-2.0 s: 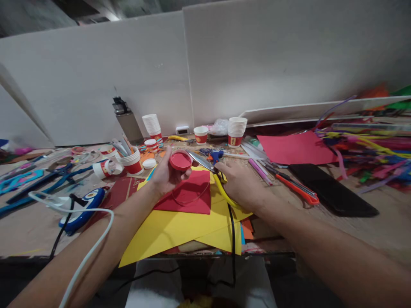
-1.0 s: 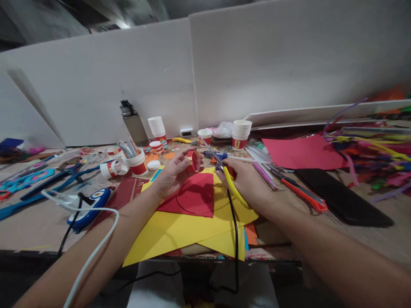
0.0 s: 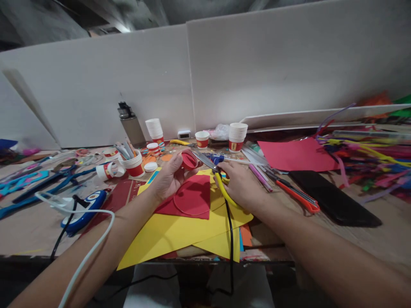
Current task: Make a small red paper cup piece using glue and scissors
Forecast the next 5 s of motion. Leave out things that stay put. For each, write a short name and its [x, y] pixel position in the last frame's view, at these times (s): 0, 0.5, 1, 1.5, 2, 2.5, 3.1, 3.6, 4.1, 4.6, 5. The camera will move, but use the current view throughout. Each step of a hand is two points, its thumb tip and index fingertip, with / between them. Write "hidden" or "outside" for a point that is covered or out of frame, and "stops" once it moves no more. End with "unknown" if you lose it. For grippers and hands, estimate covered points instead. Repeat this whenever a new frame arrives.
small red paper cup piece: [189, 160] [190, 161] [189, 162] [186, 163] [187, 166] [183, 164] [186, 165] [182, 164] [185, 170] stops
left hand: [183, 154]/[189, 148] [181, 154]/[192, 153] [178, 152]/[192, 156] [175, 150]/[191, 157] [178, 152]/[192, 159] [172, 149]/[191, 157] [177, 152]/[191, 156] [171, 149]/[189, 156] [179, 153]/[192, 161] [177, 151]/[190, 162] [176, 151]/[191, 164]

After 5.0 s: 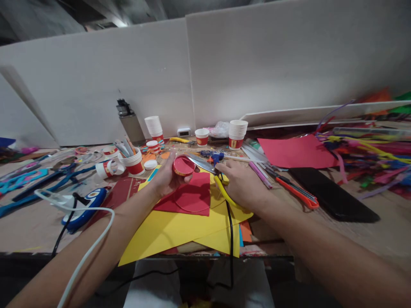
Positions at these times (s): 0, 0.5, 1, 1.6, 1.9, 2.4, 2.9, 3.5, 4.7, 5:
small red paper cup piece: [184, 166] [181, 166] [181, 169] [178, 171] [188, 160] [185, 155] [181, 154] [173, 160] [171, 162] [171, 162]
yellow-handled scissors: [216, 175] [215, 175] [215, 176] [215, 178] [225, 168] [237, 157] [233, 160] [247, 154] [250, 174] [250, 174]
thin curled red paper strip: [190, 198] [190, 198] [190, 198] [190, 198] [190, 198] [190, 198] [190, 198] [190, 198] [190, 198] [176, 233]
left hand: [176, 148]/[190, 162] [173, 147]/[190, 164] [174, 148]/[189, 169] [176, 149]/[191, 171] [182, 153]/[191, 149] [178, 150]/[192, 149] [178, 154]/[184, 146] [177, 158]/[175, 152] [175, 160]/[173, 157] [174, 160]/[172, 157]
right hand: [220, 179]/[214, 169] [221, 180]/[214, 171] [220, 181]/[214, 172] [220, 182]/[214, 174] [221, 169]/[220, 169] [223, 156]/[228, 165] [220, 161]/[223, 165] [247, 159]/[249, 151] [213, 207]/[210, 206] [186, 250]/[184, 259]

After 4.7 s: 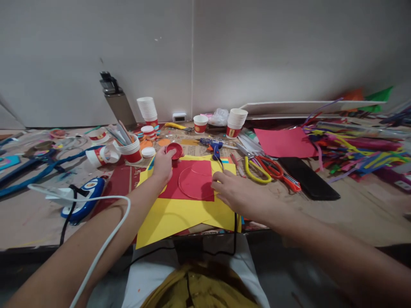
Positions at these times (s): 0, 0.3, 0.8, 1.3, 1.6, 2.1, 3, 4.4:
small red paper cup piece: [173, 151] [173, 151] [174, 152] [174, 152] [175, 152] [176, 150] [182, 151] [184, 152]
yellow-handled scissors: [252, 164] [252, 164] [252, 164] [252, 164] [252, 164] [252, 164] hidden [218, 156]
thin curled red paper strip: [194, 183] [189, 219] hidden hidden hidden hidden hidden hidden
left hand: [177, 149]/[175, 146] [177, 149]/[174, 146] [178, 149]/[176, 147] [178, 149]/[176, 147] [179, 150]/[177, 147] [179, 149]/[176, 146] [184, 154]/[184, 146] [186, 155]/[184, 147]
right hand: [218, 194]/[215, 193] [204, 233]/[201, 240] [204, 177]/[207, 175] [203, 188]/[204, 187] [216, 171]/[217, 174] [217, 210]/[215, 214] unknown

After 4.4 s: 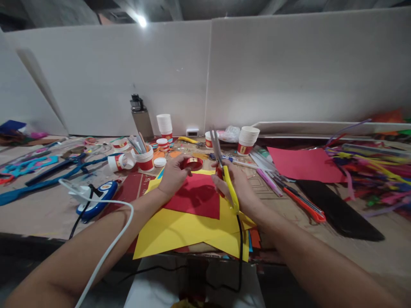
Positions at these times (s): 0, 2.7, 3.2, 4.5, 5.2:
small red paper cup piece: [191, 164] [192, 155] [189, 156] [188, 160] [188, 161]
yellow-handled scissors: [225, 170] hidden [220, 169] [218, 173] [216, 172]
left hand: [193, 167]/[193, 159] [198, 164]/[194, 144] [200, 166]/[188, 145] [191, 158]/[192, 150] [192, 157]/[188, 150]

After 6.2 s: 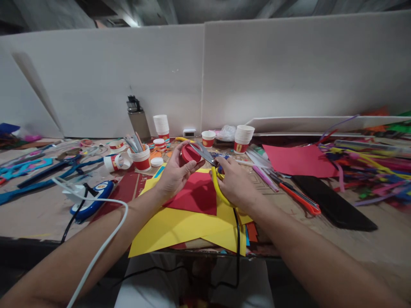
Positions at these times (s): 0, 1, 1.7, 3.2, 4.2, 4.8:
left hand: [197, 161]/[190, 142] [192, 157]/[190, 141] [191, 159]/[192, 143] [176, 150]/[192, 146] [175, 141]/[192, 146] [173, 140]/[190, 143]

